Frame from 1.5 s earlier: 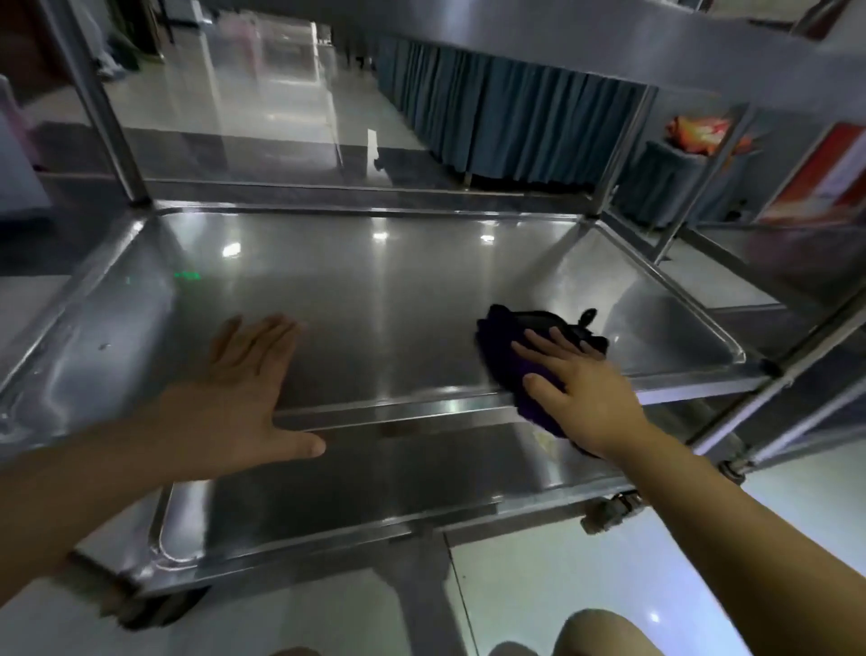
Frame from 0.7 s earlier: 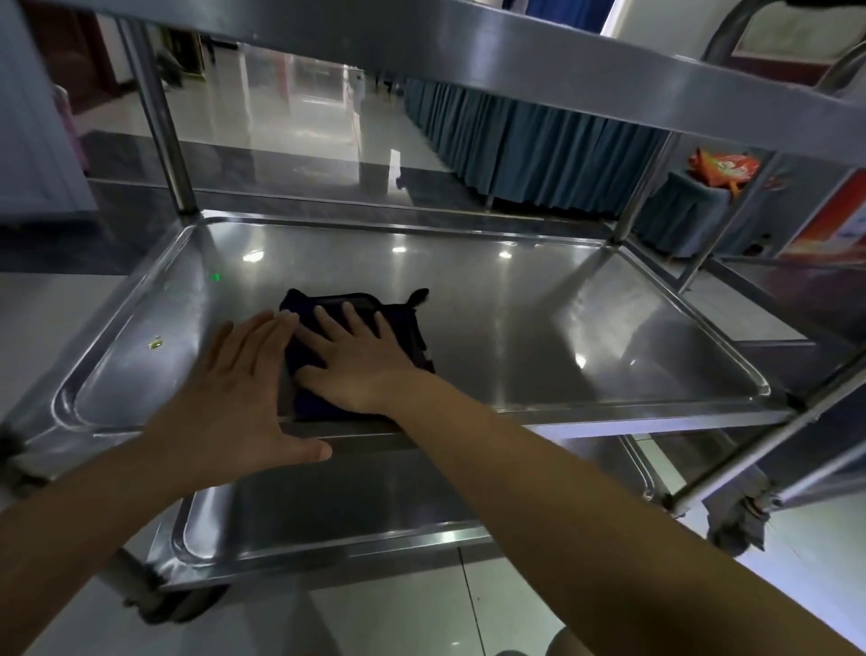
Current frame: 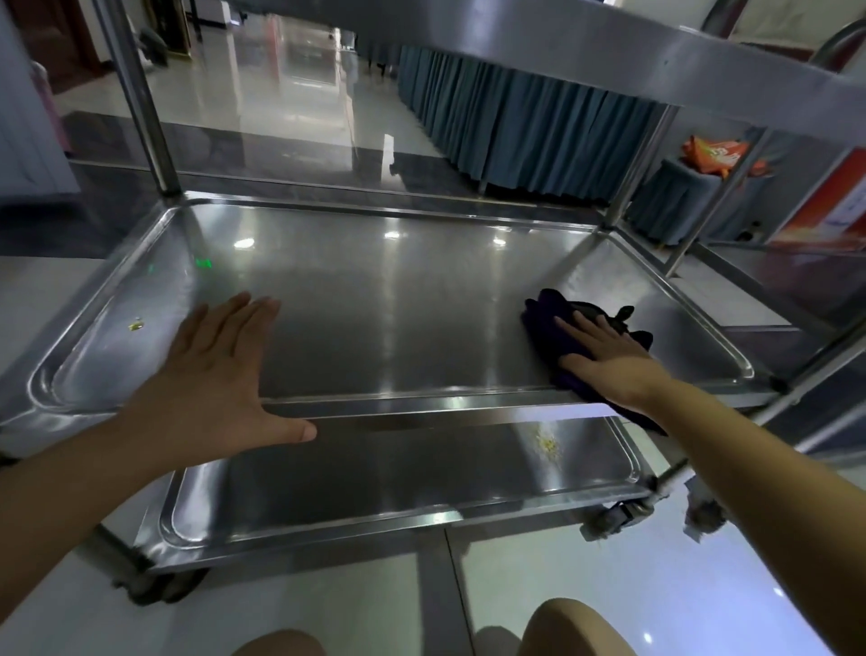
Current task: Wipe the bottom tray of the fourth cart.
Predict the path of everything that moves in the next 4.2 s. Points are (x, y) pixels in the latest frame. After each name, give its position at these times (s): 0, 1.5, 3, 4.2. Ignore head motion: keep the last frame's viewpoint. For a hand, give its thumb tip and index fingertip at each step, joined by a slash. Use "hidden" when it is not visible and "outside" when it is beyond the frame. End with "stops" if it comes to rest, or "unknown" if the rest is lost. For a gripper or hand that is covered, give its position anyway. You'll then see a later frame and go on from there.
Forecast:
dark purple cleaning cloth: (585, 349) (442, 388) (178, 287) (159, 394)
left hand: (314, 433)/(276, 285) (148, 419)/(151, 402) (52, 439)/(50, 418) outside
right hand: (559, 357)/(553, 318) (391, 419)/(395, 378) (105, 297)/(114, 271) (129, 473)/(87, 382)

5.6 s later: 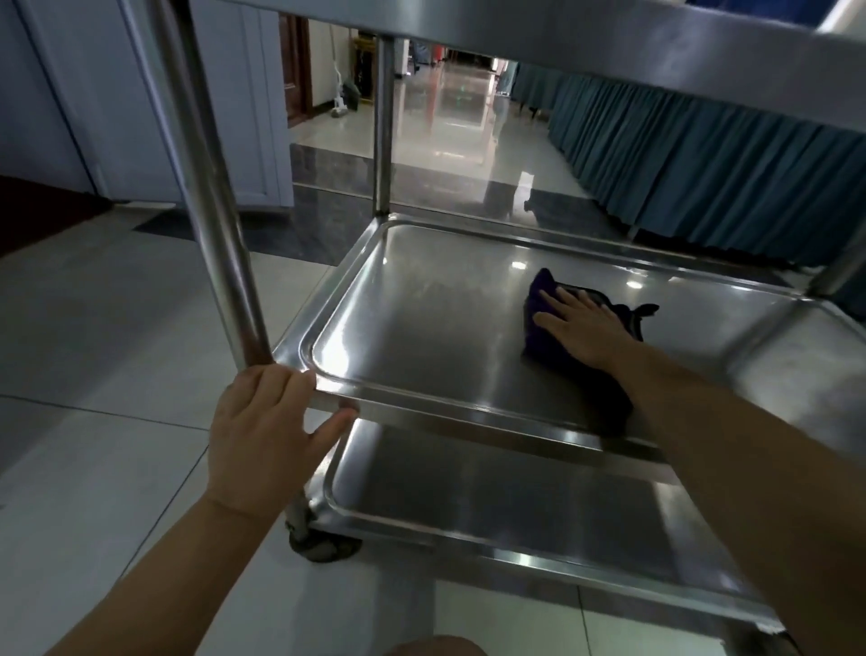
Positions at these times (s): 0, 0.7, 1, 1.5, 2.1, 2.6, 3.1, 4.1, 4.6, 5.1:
dark purple cleaning cloth: (579, 338) (446, 336) (419, 349) (574, 383) (852, 430) (696, 392) (609, 356) (766, 401) outside (846, 492)
left hand: (350, 396)/(304, 388) (346, 399)/(309, 387) (347, 404)/(342, 390) (581, 453)/(545, 420) (610, 455)/(581, 434) (615, 454)/(592, 434) (607, 454)/(582, 433) (770, 501)/(714, 473) (782, 488)/(714, 466) (767, 493)/(714, 465)
right hand: (542, 331)/(529, 317) (390, 334)/(390, 299) (377, 359)/(362, 319) (554, 393)/(534, 349) (836, 427)/(814, 399) (651, 386)/(637, 349) (569, 351)/(553, 322) (730, 395)/(704, 362) outside (789, 505)/(753, 442)

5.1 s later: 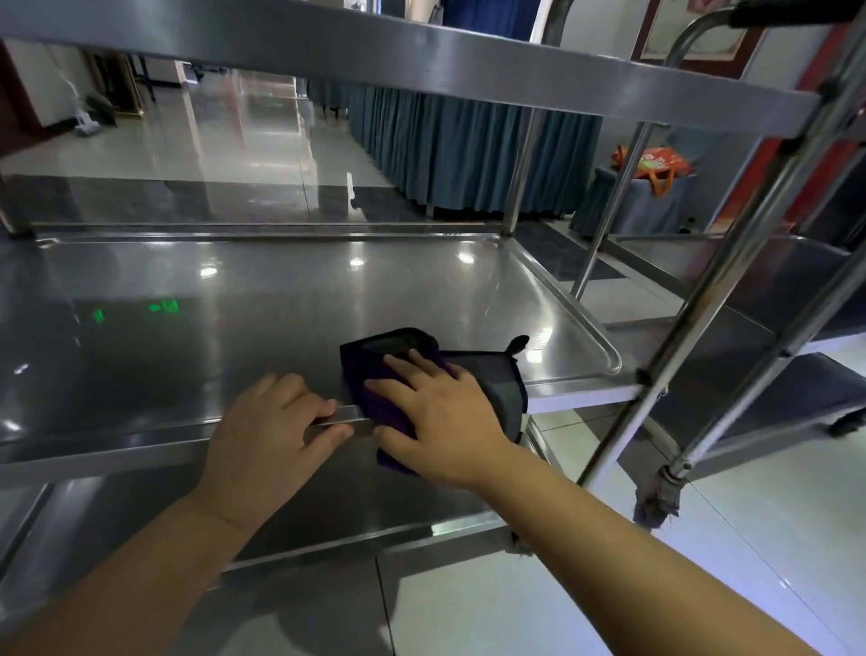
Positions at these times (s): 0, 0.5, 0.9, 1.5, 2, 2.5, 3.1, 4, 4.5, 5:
dark purple cleaning cloth: (430, 395) (589, 367) (478, 381) (100, 416) outside (118, 403) (502, 451) (483, 479) (448, 412) (393, 490)
left hand: (348, 423)/(325, 411) (349, 424)/(329, 411) (331, 428)/(326, 409) outside outside outside/(9, 525) (313, 540)/(320, 544) (387, 499)/(358, 481) (352, 531)/(346, 511) (342, 533)/(338, 527)
right hand: (375, 426)/(365, 376) (581, 437)/(574, 364) (430, 432)/(443, 379) (79, 510)/(35, 407) outside (132, 450)/(61, 389) (487, 485)/(497, 444) (457, 479)/(471, 441) (428, 415)/(428, 384) (376, 515)/(363, 471)

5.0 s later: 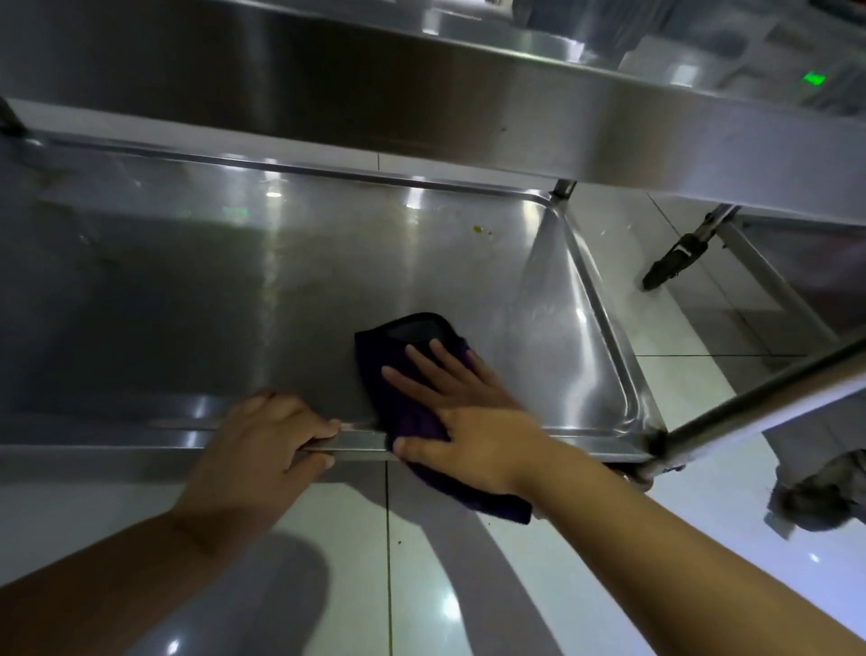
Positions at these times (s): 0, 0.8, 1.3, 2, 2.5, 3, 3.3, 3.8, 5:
dark purple cleaning cloth: (430, 403) (383, 362) (387, 328) (263, 344) (296, 284) (199, 314) (30, 405) (185, 253) (79, 245)
left hand: (330, 455)/(330, 438) (310, 488)/(282, 448) (61, 443)/(75, 416) (42, 427)/(89, 415) (58, 436)/(85, 413) (35, 448)/(65, 432) outside outside outside
right hand: (393, 439)/(384, 361) (334, 389)/(332, 317) (342, 336)/(347, 277) (221, 377)/(228, 303) (254, 294)/(267, 239) (138, 329)/(165, 261) outside (137, 257)/(152, 210) (10, 244)/(38, 199)

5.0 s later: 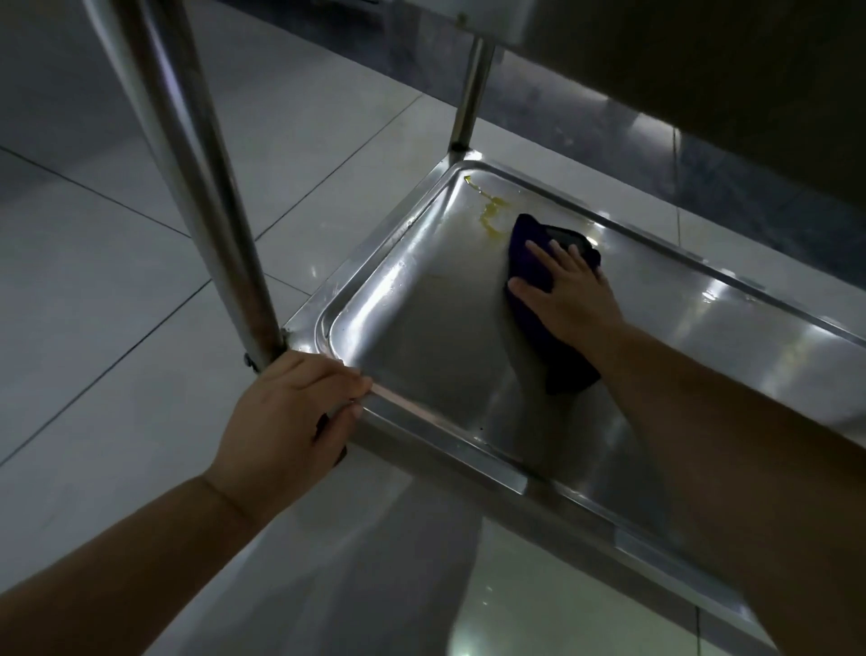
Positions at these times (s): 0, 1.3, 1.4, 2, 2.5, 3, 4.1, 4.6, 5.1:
dark purple cleaning cloth: (552, 298) (476, 255) (457, 266) (429, 400) (601, 500) (395, 379) (455, 410) (499, 405) (615, 431)
left hand: (360, 400)/(369, 384) (326, 387)/(338, 382) (326, 387)/(338, 380) (309, 401)/(298, 408) (289, 420)/(309, 399) (278, 406)/(302, 386) (307, 446)/(331, 373) (307, 439)/(355, 380) (328, 429)/(351, 387)
right hand: (513, 281)/(529, 243) (430, 237)/(448, 202) (409, 251)/(427, 210) (379, 418)/(381, 346) (547, 564)/(536, 454) (364, 431)/(352, 349) (391, 462)/(406, 359) (452, 443)/(457, 348) (563, 424)/(586, 347)

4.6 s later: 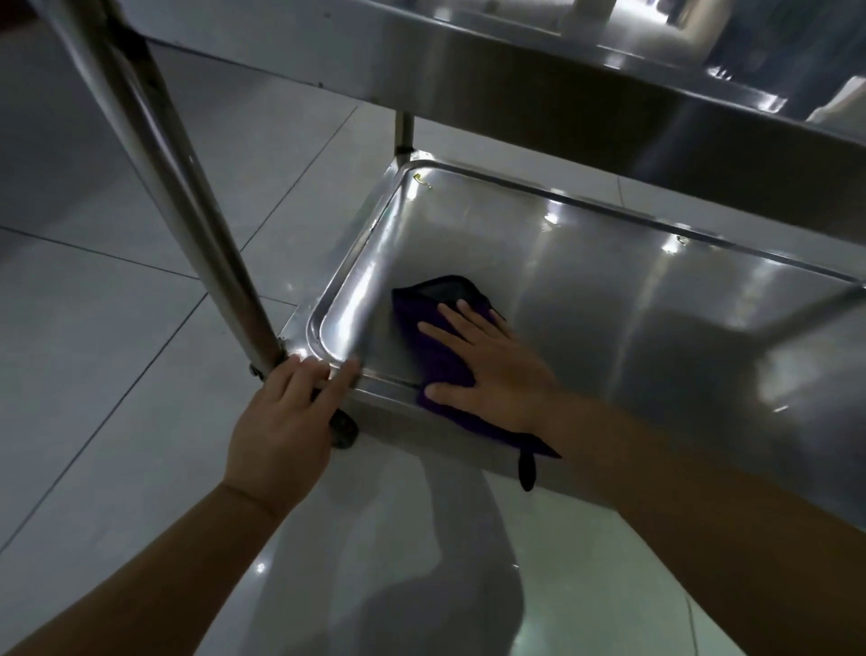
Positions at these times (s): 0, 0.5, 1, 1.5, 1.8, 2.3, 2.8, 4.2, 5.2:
dark purple cleaning cloth: (460, 356) (559, 360) (370, 296) (597, 354) (550, 339) (447, 278) (752, 377) (863, 456) (764, 482)
left hand: (307, 416)/(338, 359) (322, 401)/(336, 366) (311, 397)/(330, 360) (421, 346)/(413, 351) (421, 355)/(412, 368) (419, 376)/(415, 371) (622, 439)/(589, 441) (578, 453)/(555, 448) (694, 495)/(697, 460)
right hand: (426, 392)/(419, 318) (514, 361)/(528, 299) (318, 299)/(335, 246) (553, 337)/(575, 294) (505, 319)/(525, 275) (406, 269)/(418, 229) (712, 364)/(726, 324) (812, 439)/(831, 397) (736, 532)/(733, 467)

